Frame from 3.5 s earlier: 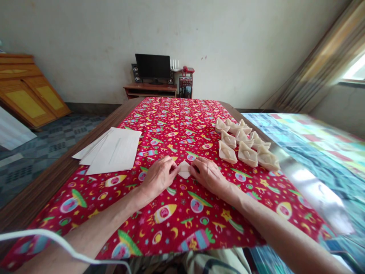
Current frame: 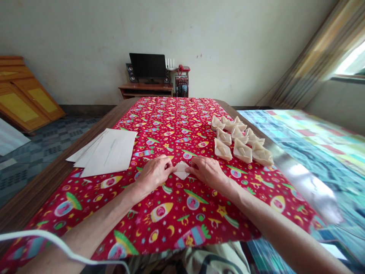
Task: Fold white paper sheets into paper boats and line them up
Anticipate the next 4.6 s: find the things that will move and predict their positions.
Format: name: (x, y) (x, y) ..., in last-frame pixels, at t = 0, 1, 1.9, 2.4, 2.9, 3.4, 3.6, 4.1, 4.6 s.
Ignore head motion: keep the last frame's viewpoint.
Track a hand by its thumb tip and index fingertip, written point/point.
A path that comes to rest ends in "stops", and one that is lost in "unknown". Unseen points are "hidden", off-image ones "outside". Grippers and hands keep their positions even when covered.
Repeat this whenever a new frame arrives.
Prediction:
folded white paper boat: (181, 170) (184, 169) (181, 159) (185, 161) (182, 161) (183, 163) (183, 163) (183, 164) (185, 167)
left hand: (175, 168)/(170, 171) (180, 162)/(178, 165) (163, 155)/(163, 159) (171, 167)/(187, 161) (182, 180)/(188, 165) (171, 177)/(177, 166) (171, 173)/(176, 167) (173, 165)/(174, 161) (179, 168)/(178, 170)
right hand: (188, 169)/(195, 169) (188, 164)/(186, 166) (197, 156)/(198, 160) (196, 158)/(196, 160) (190, 172)/(182, 162) (192, 177)/(189, 166) (194, 174)/(191, 168) (192, 164)/(191, 164) (190, 164)/(190, 163)

